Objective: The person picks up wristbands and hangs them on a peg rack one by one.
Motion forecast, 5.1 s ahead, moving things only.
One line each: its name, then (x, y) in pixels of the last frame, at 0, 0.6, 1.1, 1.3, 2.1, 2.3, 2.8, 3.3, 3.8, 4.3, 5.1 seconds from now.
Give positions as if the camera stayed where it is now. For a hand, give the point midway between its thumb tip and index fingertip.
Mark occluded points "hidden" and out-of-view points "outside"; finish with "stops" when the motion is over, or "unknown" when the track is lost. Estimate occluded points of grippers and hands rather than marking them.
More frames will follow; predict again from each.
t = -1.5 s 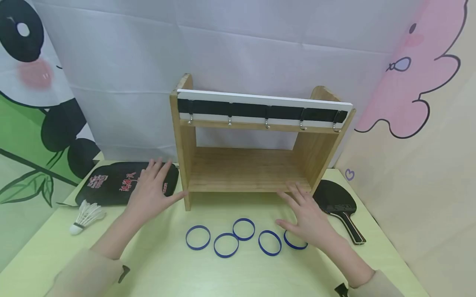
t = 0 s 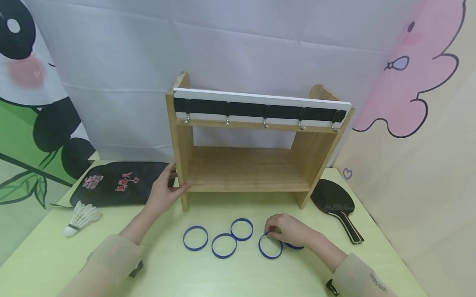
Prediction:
blue wristband: (271, 246) (272, 237) (266, 220) (262, 215) (233, 173) (222, 163) (197, 135) (198, 128) (197, 132) (185, 133) (185, 133)
right hand: (260, 233) (262, 225) (259, 210) (257, 204) (240, 164) (233, 155) (210, 140) (206, 138) (205, 141) (223, 146) (271, 194)

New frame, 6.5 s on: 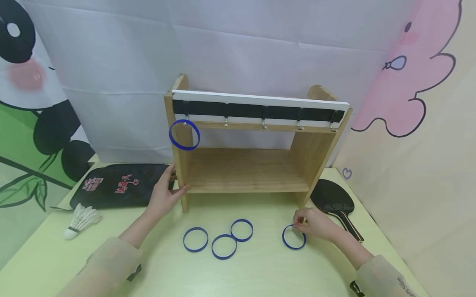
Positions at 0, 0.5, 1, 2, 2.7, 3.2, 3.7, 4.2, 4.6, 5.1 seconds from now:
blue wristband: (294, 237) (287, 223) (274, 203) (234, 143) (227, 135) stops
right hand: (288, 226) (281, 215) (271, 196) (231, 130) (225, 126) (225, 144) (221, 179) (214, 215) (218, 233) (219, 236)

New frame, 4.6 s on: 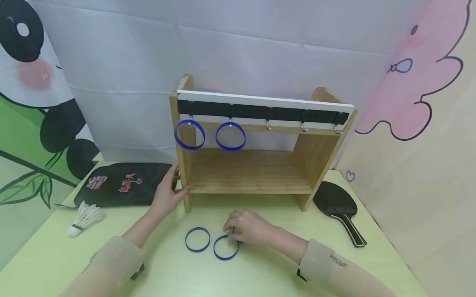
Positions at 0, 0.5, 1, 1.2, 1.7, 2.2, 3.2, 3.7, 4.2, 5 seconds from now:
blue wristband: (226, 247) (226, 248) (227, 249) (228, 248) (228, 242) (237, 230) (267, 155) (269, 135) (267, 137) (265, 137)
right hand: (220, 233) (221, 237) (222, 236) (222, 235) (222, 232) (232, 221) (269, 143) (266, 124) (265, 128) (263, 147)

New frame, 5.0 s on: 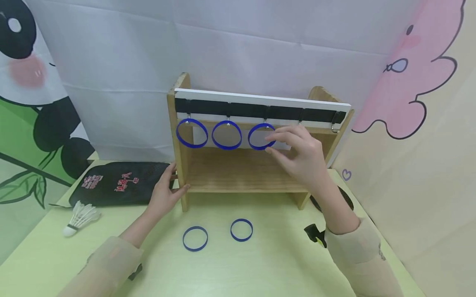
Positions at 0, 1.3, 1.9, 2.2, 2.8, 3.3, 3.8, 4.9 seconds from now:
blue wristband: (242, 230) (242, 230) (242, 230) (242, 230) (242, 228) (247, 228) (257, 218) (298, 171)
right hand: (261, 146) (242, 230) (243, 237) (242, 237) (243, 235) (246, 229) (256, 220) (300, 169)

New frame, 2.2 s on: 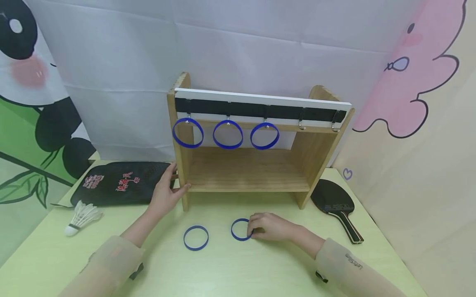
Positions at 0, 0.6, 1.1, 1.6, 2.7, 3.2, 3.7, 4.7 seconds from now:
blue wristband: (242, 229) (242, 228) (248, 228) (257, 218) (298, 170) (309, 139) (306, 137) (299, 139)
right hand: (243, 236) (244, 234) (247, 229) (256, 219) (300, 169) (311, 131) (304, 126) (300, 128)

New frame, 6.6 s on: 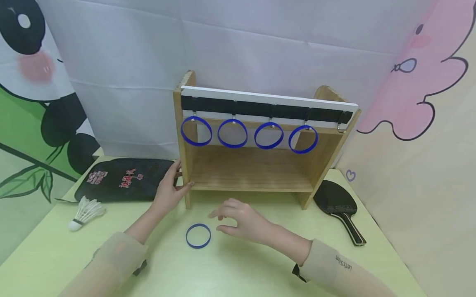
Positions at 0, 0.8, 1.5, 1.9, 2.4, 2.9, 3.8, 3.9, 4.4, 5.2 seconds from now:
blue wristband: (199, 236) (198, 236) (205, 235) (218, 231) (228, 224) (239, 211) (290, 179) (299, 175) (333, 155) (339, 138)
right hand: (208, 222) (203, 241) (210, 235) (218, 229) (226, 222) (239, 206) (296, 171) (306, 167) (344, 146) (344, 128)

